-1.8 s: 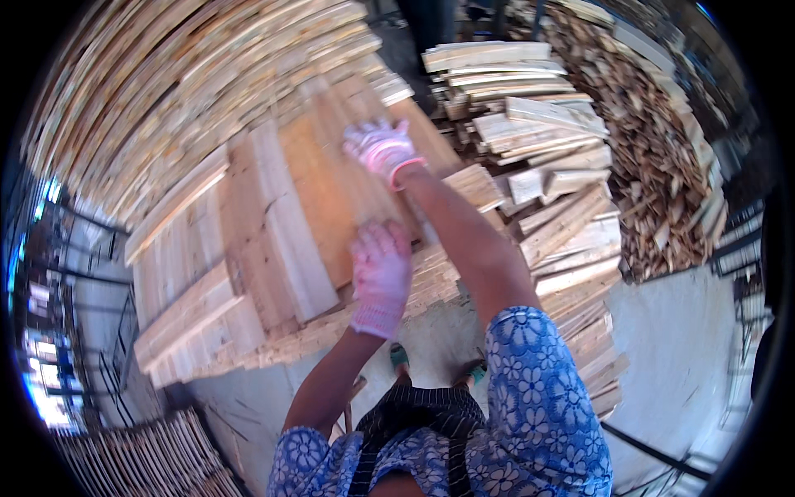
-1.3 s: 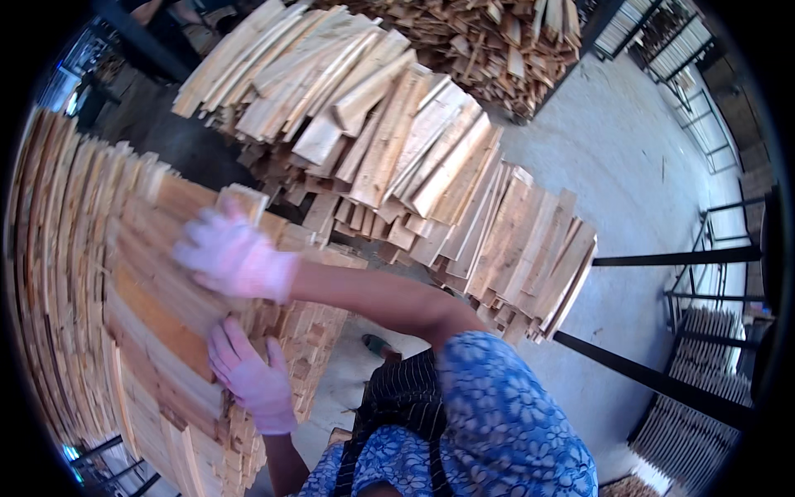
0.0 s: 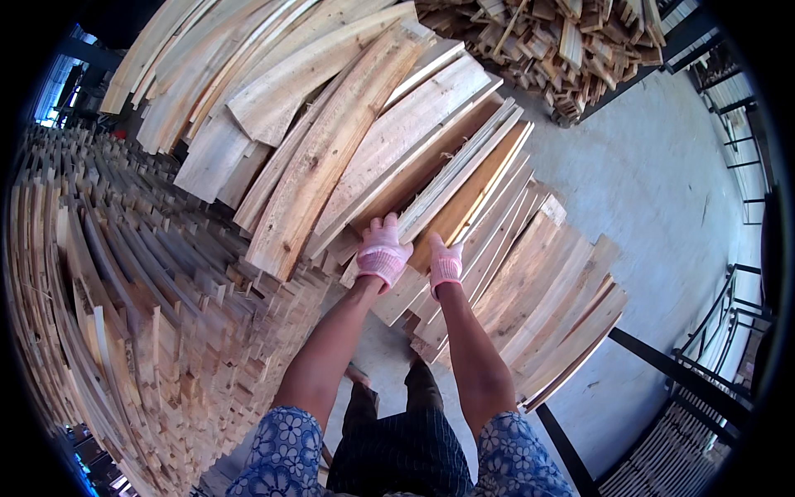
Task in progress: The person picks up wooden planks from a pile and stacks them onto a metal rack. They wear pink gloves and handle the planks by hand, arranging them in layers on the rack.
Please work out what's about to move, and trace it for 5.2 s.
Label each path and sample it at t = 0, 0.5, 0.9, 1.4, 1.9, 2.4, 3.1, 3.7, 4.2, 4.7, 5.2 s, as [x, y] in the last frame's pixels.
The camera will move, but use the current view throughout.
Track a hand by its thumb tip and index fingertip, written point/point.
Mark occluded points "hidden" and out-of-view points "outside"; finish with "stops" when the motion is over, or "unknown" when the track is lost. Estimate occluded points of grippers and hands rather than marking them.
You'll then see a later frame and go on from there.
bunch of pale wooden planks: [453, 171] [422, 329] [424, 322] [53, 399] [77, 409] [68, 413] [68, 391] [68, 401] [73, 403] [77, 402] [82, 402]
yellowish wooden plank: [475, 196] [461, 328] [473, 320] [40, 301] [74, 307] [70, 324] stops
reddish knotted wooden plank: [333, 143] [333, 143] [333, 143] [333, 143] [333, 143] [333, 143] [332, 107] [417, 132] [77, 247] [49, 306] [49, 306]
left hand: [404, 244]/[388, 216] [396, 418]/[400, 392] [422, 417]/[408, 381] [144, 485]/[133, 427] [134, 445]/[131, 423] [126, 447]/[108, 427] [105, 419]/[100, 407] [106, 409]/[105, 409] [111, 408]/[103, 402] [98, 410]/[103, 390] [115, 414]/[104, 398]
right hand: [434, 234]/[447, 241] [448, 395]/[452, 376] [465, 398]/[472, 372] [98, 395]/[83, 313] [79, 332]/[66, 261] [72, 325]/[68, 276] [230, 126]/[291, 87] [396, 149]/[406, 148] [82, 248]/[95, 203] [71, 398]/[67, 340] [254, 218]/[290, 182]

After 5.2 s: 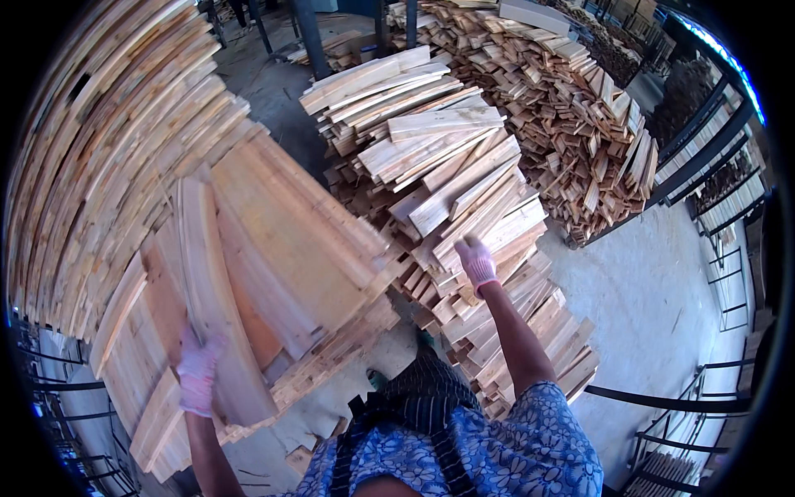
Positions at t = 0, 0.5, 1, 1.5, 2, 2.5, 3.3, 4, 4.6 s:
bunch of pale wooden planks: [217, 304] [210, 294] [230, 289] [242, 288] [145, 352] [151, 364] [213, 482] [311, 360] [317, 388]
bunch of narrow wooden planks: [478, 221] [479, 215] [379, 164] [282, 244] [262, 241] [253, 249] [366, 135] [297, 158] [299, 160]
left hand: [215, 339]/[192, 321] [224, 334]/[199, 331] [235, 316]/[234, 295] [253, 297]/[269, 278] [173, 374]/[147, 349] [151, 358]/[125, 345] [229, 493]/[224, 486] [277, 369]/[289, 353] [292, 406]/[299, 392]
right hand: [453, 245]/[463, 236] [466, 225]/[473, 234] [391, 178]/[382, 165] [247, 261]/[250, 251] [303, 276]/[276, 221] [239, 274]/[237, 223] [351, 125]/[347, 100] [282, 160]/[277, 133] [295, 172]/[288, 144]

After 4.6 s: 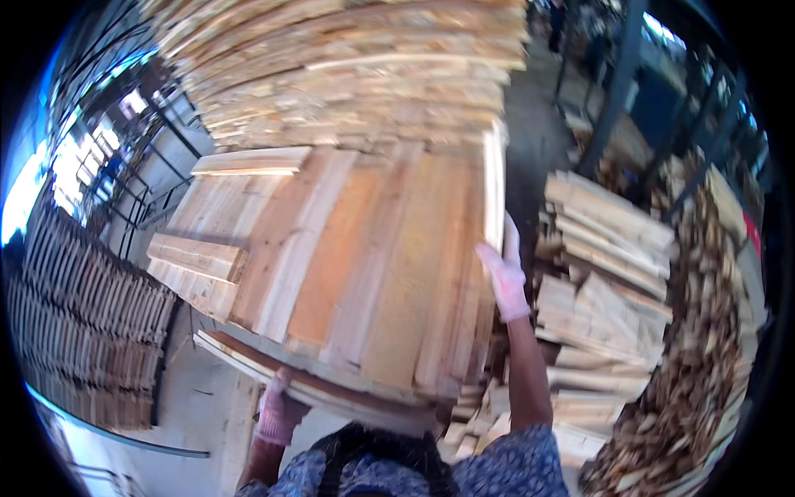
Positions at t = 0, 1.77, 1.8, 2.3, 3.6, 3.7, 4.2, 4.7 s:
bunch of pale wooden planks: [311, 385] [276, 417] [279, 412] [270, 415] [299, 405] [303, 402] [327, 350] [318, 379]
bunch of narrow wooden planks: [493, 236] [531, 261] [488, 246] [553, 259] [511, 232] [521, 216] [398, 153] [394, 172]
left hand: [280, 376]/[299, 369] [269, 399]/[286, 395] [271, 398]/[287, 393] [267, 398]/[282, 398] [261, 398]/[278, 386] [260, 392]/[278, 382] [274, 333]/[284, 331] [259, 353]/[271, 346]
right hand: [480, 244]/[499, 211] [521, 270]/[535, 250] [490, 266]/[510, 243] [545, 278]/[557, 253] [504, 233]/[518, 208] [516, 223]/[527, 191] [385, 172]/[379, 131] [364, 187]/[361, 153]

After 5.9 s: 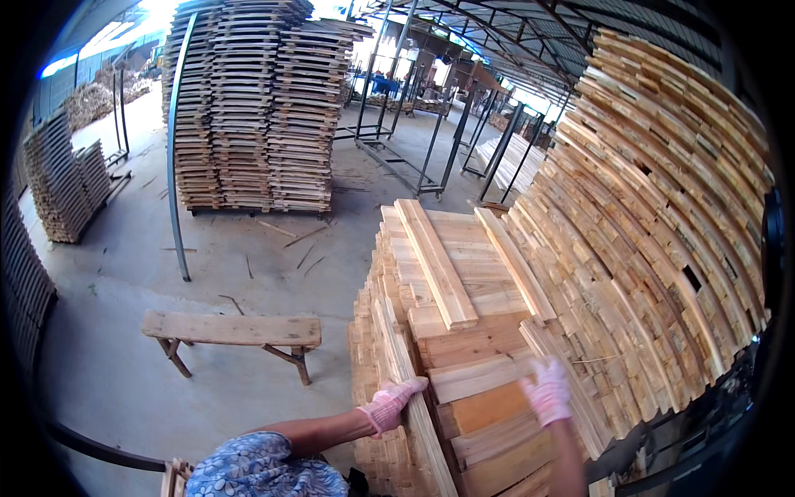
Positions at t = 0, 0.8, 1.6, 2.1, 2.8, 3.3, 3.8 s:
bunch of pale wooden planks: [412, 398] [483, 405] [468, 441] [466, 419] hidden hidden hidden
left hand: [424, 380]/[416, 387] [448, 425]/[452, 413] [452, 230]/[438, 232] [480, 242]/[492, 233] outside/[336, 490] outside outside
right hand: [522, 383]/[535, 362] [485, 476]/[515, 437] outside outside outside outside outside

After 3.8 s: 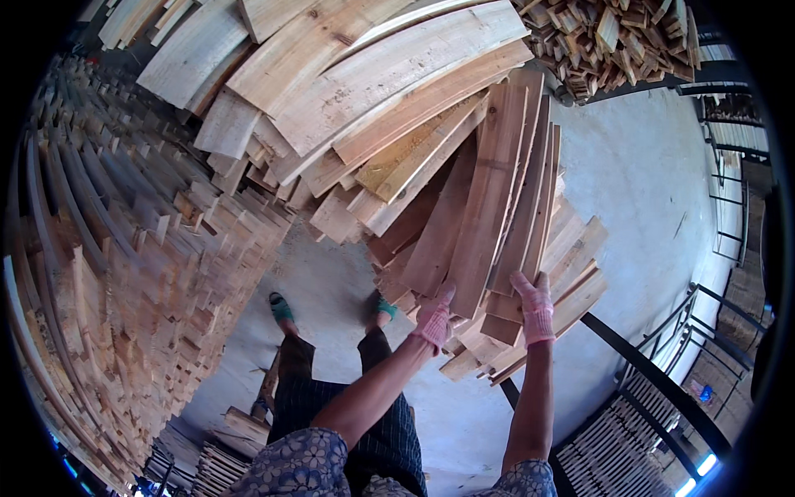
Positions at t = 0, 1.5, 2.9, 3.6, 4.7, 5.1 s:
bundle of wide wooden planks: [503, 199] [469, 283] [391, 319] [450, 326] hidden hidden
left hand: [447, 284]/[440, 286] [420, 275]/[391, 247] [267, 269]/[285, 253] [422, 324]/[418, 311] unknown
right hand: [514, 274]/[523, 274] [456, 335]/[444, 325] [439, 341]/[437, 326] [474, 354]/[436, 330] unknown

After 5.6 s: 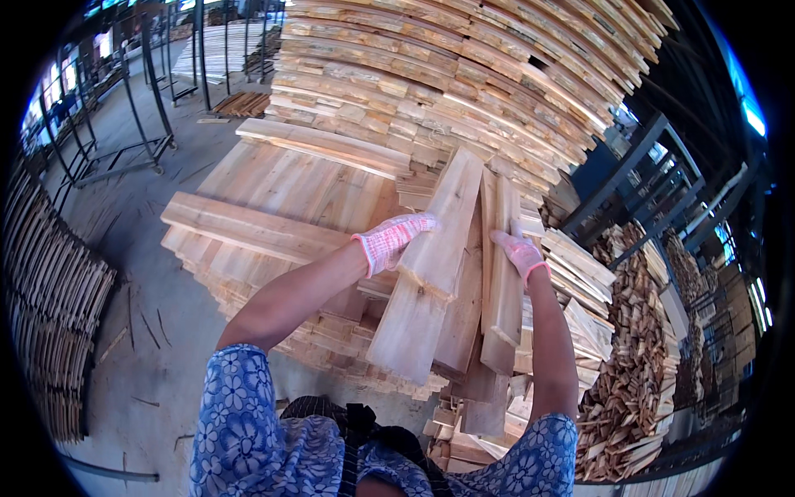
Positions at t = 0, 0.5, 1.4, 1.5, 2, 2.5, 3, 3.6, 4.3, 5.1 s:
bundle of wide wooden planks: [429, 261] [267, 216] [226, 199] [224, 197] [210, 185] [220, 171] [222, 163] stops
pair of light wooden planks: [502, 267] [523, 274] [296, 200] [274, 203] [249, 188] [247, 173] stops
pale wooden plank: hidden [465, 260] [465, 260] [465, 260] [465, 260] [465, 260] [413, 235] [358, 226] [256, 181] [256, 181]
pair of brown wooden planks: hidden hidden [475, 272] [475, 272] [475, 272] [475, 272] [462, 270] [449, 284] [344, 217] [293, 206]
tan wooden plank: hidden hidden hidden hidden hidden hidden hidden [489, 355] [489, 355] [454, 287]
left hand: [439, 223]/[442, 229] [266, 205]/[273, 189] [250, 195]/[248, 163] [255, 189]/[254, 157] [238, 175]/[239, 148] [236, 172]/[235, 143] [452, 205]/[443, 190] [407, 207]/[398, 176] [221, 176]/[212, 171] [208, 174]/[197, 170]
right hand: [492, 232]/[511, 225] [518, 255]/[528, 233] [299, 176]/[329, 162] [284, 171]/[313, 158] [263, 161]/[288, 147] [350, 191]/[375, 172] [486, 255]/[511, 254] [469, 247]/[494, 242] [362, 184]/[403, 181] [417, 271]/[455, 229]

